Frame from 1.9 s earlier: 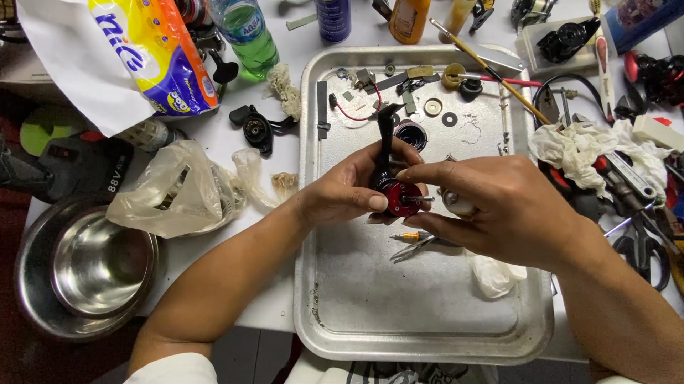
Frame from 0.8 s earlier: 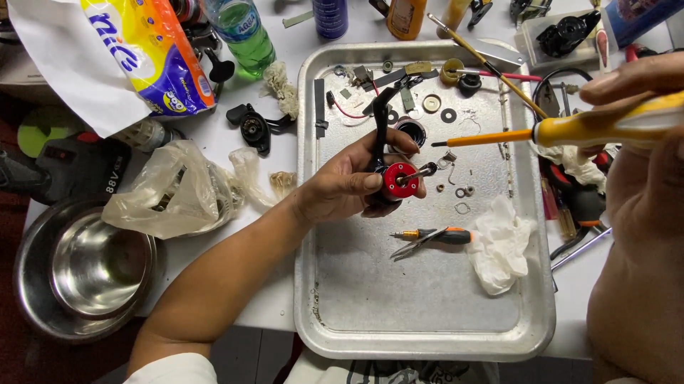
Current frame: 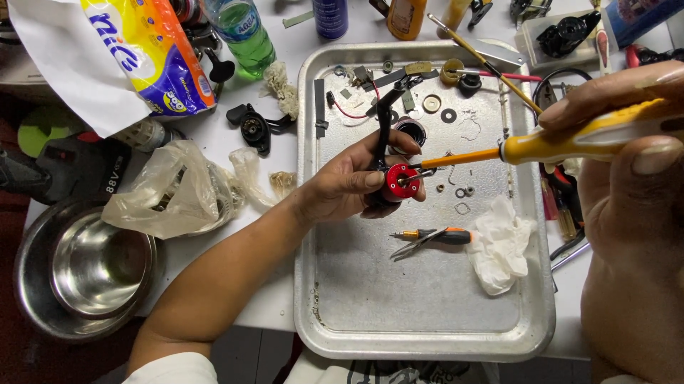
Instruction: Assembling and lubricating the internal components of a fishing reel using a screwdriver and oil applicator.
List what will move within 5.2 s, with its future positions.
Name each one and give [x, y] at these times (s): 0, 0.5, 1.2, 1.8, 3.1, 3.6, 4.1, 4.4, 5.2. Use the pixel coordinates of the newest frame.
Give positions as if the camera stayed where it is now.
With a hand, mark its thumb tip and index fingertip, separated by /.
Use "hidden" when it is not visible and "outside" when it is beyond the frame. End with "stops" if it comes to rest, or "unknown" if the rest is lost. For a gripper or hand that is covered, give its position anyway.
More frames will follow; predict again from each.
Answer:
yellow and white screwdriver: [550, 145] [544, 145] [554, 150] [530, 132] [532, 139] [538, 179] [540, 163] stops
left hand: [378, 180]/[412, 153] [384, 184]/[414, 155] [391, 187]/[420, 160] [389, 185]/[419, 154] [386, 189]/[418, 154] stops
right hand: [666, 140]/[629, 88] [638, 133]/[624, 84] [577, 158]/[623, 93] [526, 136]/[557, 60] [555, 122]/[587, 98] [645, 153]/[610, 125] [599, 145]/[579, 117] [586, 151]/[577, 111] [572, 149]/[571, 103]

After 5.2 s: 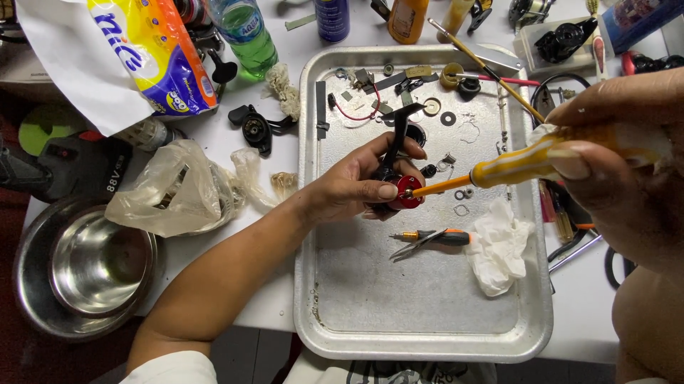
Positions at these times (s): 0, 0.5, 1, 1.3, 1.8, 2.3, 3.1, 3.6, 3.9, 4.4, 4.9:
yellow and white screwdriver: [537, 163] [535, 161] [539, 185] [540, 193] [539, 194] [539, 178] [536, 183] [536, 184] [575, 173] [566, 152] [548, 152]
right hand: [571, 151]/[570, 106] [581, 167]/[588, 103] [580, 202]/[567, 139] [562, 216]/[594, 153] [598, 224]/[596, 168] [614, 202]/[610, 133] [608, 205]/[577, 125] [574, 206]/[598, 143] [652, 184]/[645, 119] [641, 143]/[613, 101] [610, 136]/[595, 99]

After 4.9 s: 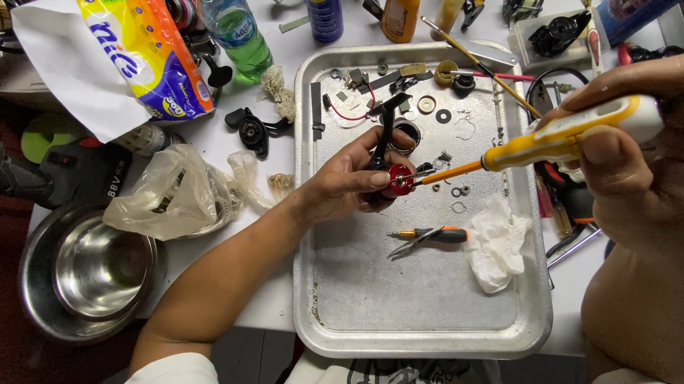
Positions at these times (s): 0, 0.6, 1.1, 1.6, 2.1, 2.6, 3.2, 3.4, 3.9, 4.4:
yellow and white screwdriver: [537, 147] [532, 171] [531, 172] [529, 174] [572, 128] [533, 132] [534, 132] [533, 137] [534, 144] [529, 148]
right hand: [595, 129]/[582, 92] [572, 181]/[588, 143] [630, 176]/[558, 109] [586, 177]/[590, 139] [665, 104]/[638, 94] [610, 113]/[588, 79] [614, 112]/[586, 83] [616, 124]/[591, 87] [605, 138]/[584, 101] [596, 148]/[583, 99]

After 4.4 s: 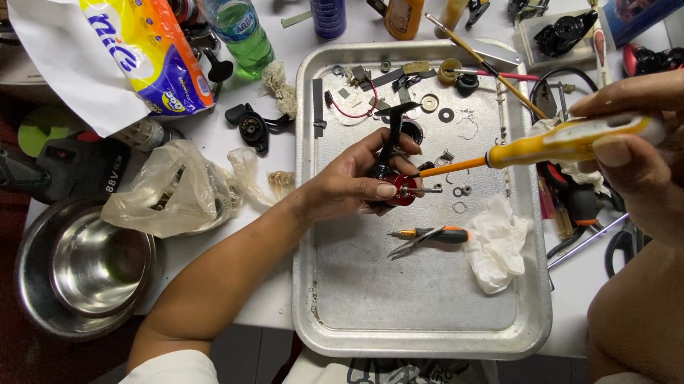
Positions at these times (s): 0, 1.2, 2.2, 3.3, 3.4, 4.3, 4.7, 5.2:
black and red fishing reel body: [389, 180] [385, 176] [383, 166] [363, 148] [361, 146] [360, 144] [349, 134] [357, 128]
yellow and white screwdriver: [535, 149] [520, 161] [581, 98] [443, 189] [440, 190] [435, 183] [422, 182] [419, 186]
left hand: [390, 192]/[414, 147] [400, 183]/[405, 152] [388, 166]/[404, 141] [361, 144]/[378, 126] [359, 142]/[378, 125] [362, 137]/[369, 116] [333, 108]/[366, 112] [317, 89]/[363, 111]
right hand: [606, 151]/[592, 101] [554, 172]/[583, 111] [678, 77]/[642, 80] [446, 198]/[451, 180] [446, 201]/[454, 187] [425, 207]/[420, 164] [417, 201]/[413, 165] [415, 202]/[406, 167]

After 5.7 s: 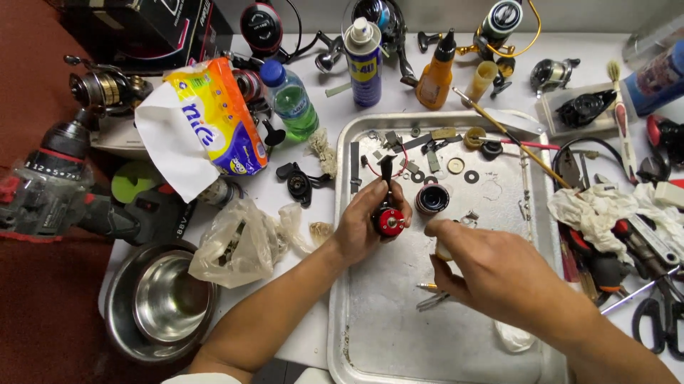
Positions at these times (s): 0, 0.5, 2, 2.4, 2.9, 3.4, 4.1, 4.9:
black and red fishing reel body: [388, 215] [385, 221] [406, 222] [407, 223] stops
yellow and white screwdriver: [442, 252] [447, 258] [556, 218] [532, 211] [528, 215] [523, 229] [521, 233] [518, 236]
left hand: [384, 185]/[401, 198] [397, 199]/[398, 203] [413, 236]/[410, 207] [415, 239]/[417, 210] [417, 245]/[423, 214] [414, 246]/[423, 213] [421, 255]/[426, 226] [423, 248]/[426, 219]
right hand: [438, 267]/[432, 235] [437, 272]/[440, 239] [572, 221]/[623, 197] [552, 215]/[588, 187] [539, 220]/[573, 191] [542, 246]/[560, 211] [550, 256]/[561, 218] [534, 259]/[534, 213]

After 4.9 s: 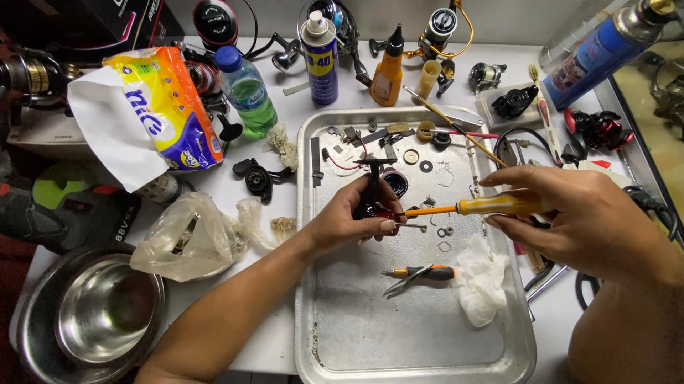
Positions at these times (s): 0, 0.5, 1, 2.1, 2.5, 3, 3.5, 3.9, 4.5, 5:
yellow and white screwdriver: [479, 206] [478, 202] [474, 206] [474, 217] [469, 220] [468, 223] [467, 223] [473, 227] [492, 222] [480, 227]
right hand: [495, 225]/[490, 182] [490, 218]/[489, 191] [483, 218]/[482, 198] [470, 237]/[484, 213] [471, 228]/[487, 225] [461, 232]/[476, 230] [456, 235]/[470, 231] [463, 247]/[474, 224] [483, 240]/[495, 225] [475, 239]/[467, 226]

